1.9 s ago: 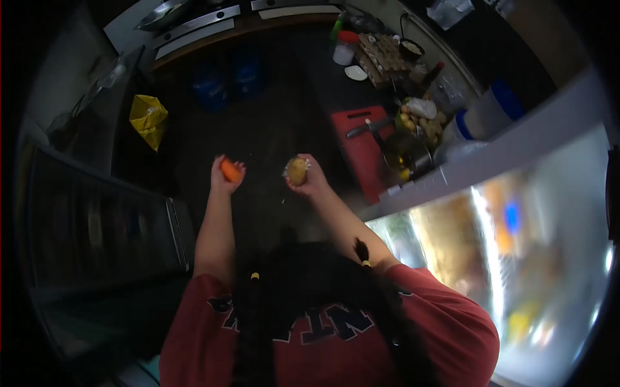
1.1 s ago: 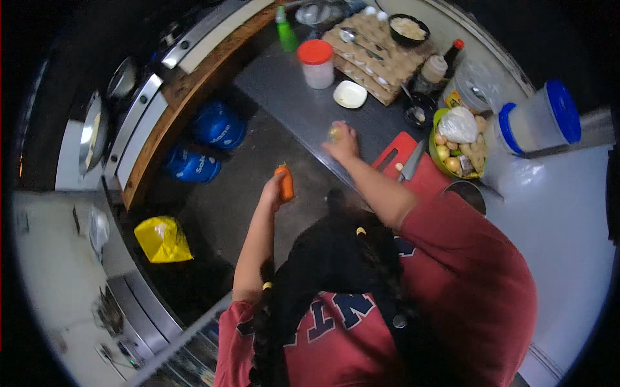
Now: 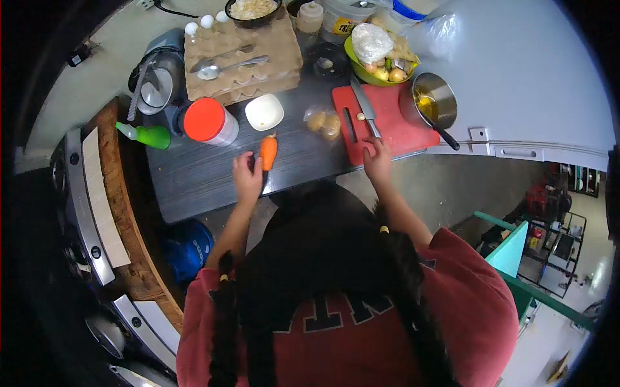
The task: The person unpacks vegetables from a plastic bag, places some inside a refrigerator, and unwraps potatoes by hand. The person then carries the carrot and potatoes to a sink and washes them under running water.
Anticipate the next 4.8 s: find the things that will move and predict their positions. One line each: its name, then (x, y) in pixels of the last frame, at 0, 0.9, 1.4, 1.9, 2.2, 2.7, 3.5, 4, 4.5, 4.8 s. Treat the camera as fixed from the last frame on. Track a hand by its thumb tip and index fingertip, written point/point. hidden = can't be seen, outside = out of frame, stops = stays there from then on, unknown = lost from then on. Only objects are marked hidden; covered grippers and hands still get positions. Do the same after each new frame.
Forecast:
orange carrot: (268, 152) (248, 147) (262, 146) (301, 170) (338, 160) (360, 216) (392, 252) (357, 233) (334, 180) (341, 161)
steel kitchen knife: (365, 106) (376, 104) (373, 99) (383, 115) (383, 115) (383, 115) (383, 115) (383, 115) (383, 115) (380, 111)
small pale vegetable scrap: (360, 116) hidden hidden (372, 130) (400, 167) (336, 290) hidden hidden hidden hidden
left hand: (261, 157)/(251, 151) (253, 156)/(244, 154) (264, 145)/(252, 146) (304, 170)/(299, 163) (340, 162)/(339, 154) (360, 220)/(364, 214) (402, 260)/(397, 257) (369, 242)/(367, 224) (343, 183)/(338, 168) (342, 172)/(340, 152)
right hand: (367, 146)/(369, 137) (383, 118)/(381, 115) (382, 118)/(383, 115) (377, 131)/(381, 129) (402, 168)/(406, 168) (340, 290)/(340, 292) (278, 361)/(275, 360) (354, 309)/(357, 308) (392, 218)/(397, 213) (397, 138)/(399, 126)

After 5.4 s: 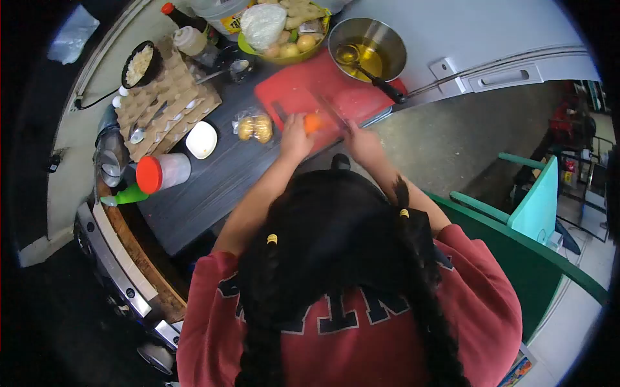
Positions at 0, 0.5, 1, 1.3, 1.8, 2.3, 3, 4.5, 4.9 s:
orange carrot: (311, 123) (310, 119) (311, 118) (312, 118) (312, 120) (290, 93) stops
clear plastic bag: (252, 126) (252, 126) (252, 126) (252, 126) (252, 126) (252, 126) (242, 127) (292, 156) (280, 139)
yellow potato: (263, 128) (263, 128) (263, 128) (263, 128) (263, 128) (263, 128) hidden (298, 165) hidden
yellow potato: (245, 128) (245, 128) (245, 128) (245, 128) (245, 128) (245, 128) hidden (283, 161) hidden
steel kitchen knife: (332, 111) (334, 135) hidden hidden hidden (327, 123) (343, 116) (340, 104) (340, 104)
left hand: (314, 130)/(304, 114) (315, 126)/(303, 112) (315, 125)/(304, 111) (315, 124)/(305, 110) (315, 124)/(304, 109) (300, 93)/(283, 87) (275, 111)/(272, 100) (275, 157)/(271, 156) (273, 150)/(265, 145)
right hand: (347, 130)/(350, 122) (357, 149)/(349, 135) (353, 143)/(350, 137) (346, 136)/(345, 133) (328, 121)/(329, 122) (346, 134)/(349, 135) (359, 140)/(361, 124) (289, 130)/(290, 140) (284, 155)/(287, 148)

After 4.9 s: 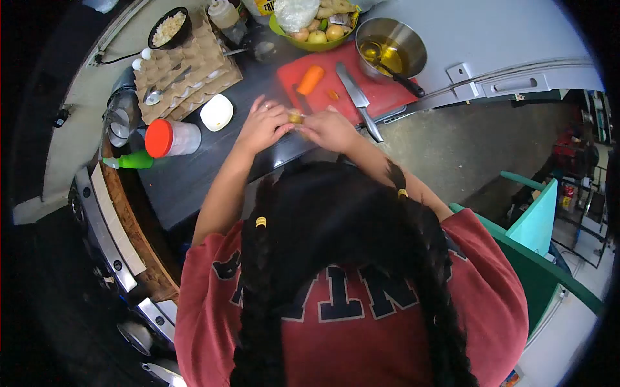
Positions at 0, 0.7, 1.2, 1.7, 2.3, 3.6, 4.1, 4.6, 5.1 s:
clear plastic bag: (296, 120) (317, 121) (315, 124) (315, 124) (313, 116) (287, 115) (279, 103) (281, 103) (239, 103)
yellow potato: hidden hidden (321, 116) (319, 120) (316, 117) (331, 109) stops
yellow potato: hidden hidden (315, 137) (318, 136) (322, 136) (296, 133) (287, 119) (307, 116) (304, 107)
left hand: (292, 125)/(285, 119) (307, 126)/(297, 105) (309, 108)/(314, 108) (304, 114)/(306, 115) (325, 118)/(307, 118) (275, 103)/(280, 112) (253, 86)/(264, 103) (282, 106)/(270, 118) (231, 113)/(228, 113)
right hand: (303, 130)/(306, 125) (321, 122)/(320, 110) (317, 123)/(316, 104) (319, 125)/(315, 108) (321, 121)/(319, 104) (297, 115)/(295, 114) (300, 117)/(288, 113) (301, 113)/(297, 104) (300, 112)/(303, 93)

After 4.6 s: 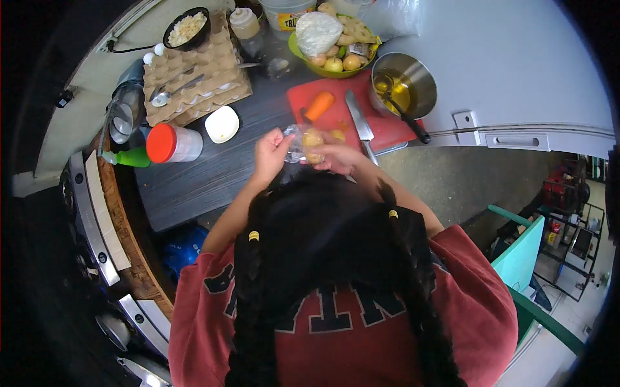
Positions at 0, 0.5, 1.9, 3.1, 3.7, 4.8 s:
clear plastic bag: (298, 143) (255, 132) (334, 214) outside outside hidden
yellow potato: (313, 145) (310, 134) (316, 130) stops
left hand: (291, 134)/(278, 144) (238, 130)/(236, 131) (300, 116)/(301, 112) (339, 378)/(348, 377) outside (325, 138)/(331, 114)
right hand: (310, 145)/(306, 133) (307, 140)/(312, 122) (352, 204)/(353, 197) (276, 370)/(279, 368) (292, 342)/(288, 338) (341, 176)/(350, 162)

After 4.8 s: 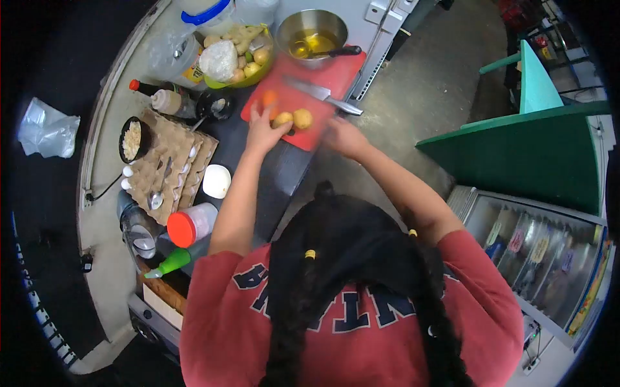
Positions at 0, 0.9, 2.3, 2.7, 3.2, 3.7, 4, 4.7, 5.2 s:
orange carrot: (268, 100) (259, 109) (506, 26) (499, 7) outside outside outside outside outside
yellow potato: (302, 118) (426, 146) hidden (505, 67) (509, 44) (519, 33) (520, 16) (516, 8) outside
yellow potato: (282, 121) (272, 130) (501, 25) (497, 5) outside outside outside hidden outside
left hand: (288, 120)/(277, 100) (292, 108)/(283, 104) (517, 14)/(516, 18) outside/(510, 3) outside outside outside unknown
right hand: (327, 136)/(324, 121) (431, 148)/(433, 135) (488, 93)/(486, 99) (509, 60)/(509, 64) (512, 37)/(511, 40) (522, 28)/(520, 27) (522, 13)/(521, 13) (517, 4)/(516, 4) outside

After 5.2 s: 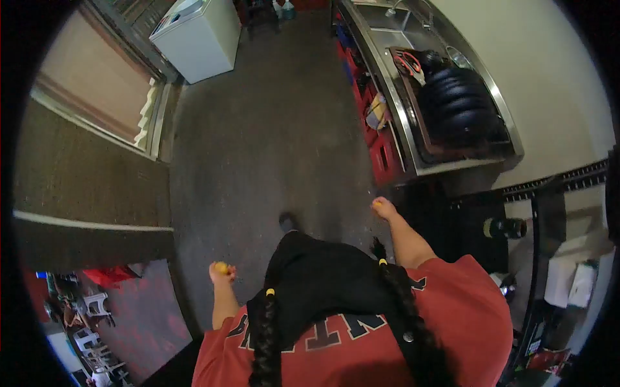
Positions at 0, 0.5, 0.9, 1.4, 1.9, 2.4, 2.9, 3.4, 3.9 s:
orange carrot: (301, 195) (303, 72) (305, 29) outside outside (380, 2) (382, 4) (385, 20) (390, 22)
yellow potato: (376, 204) (331, 99) (374, 21) (411, 25) (405, 28) (398, 30) (384, 25) (389, 30) (389, 34)
yellow potato: (222, 268) (209, 132) (299, 33) outside outside (372, 1) (376, 3) (379, 16) (382, 18)
left hand: (214, 256)/(224, 260) (209, 119)/(213, 127) (305, 24)/(305, 31) outside outside (381, 0)/(381, 4) (384, 1)/(384, 6) (388, 16)/(388, 22) (391, 19)/(393, 25)
right hand: (370, 201)/(372, 203) (333, 86)/(332, 94) (379, 15)/(379, 15) (417, 21)/(424, 22) (422, 19)/(424, 22) (405, 28)/(403, 30) (392, 26)/(390, 25) (397, 31)/(392, 29) (395, 32)/(396, 37)

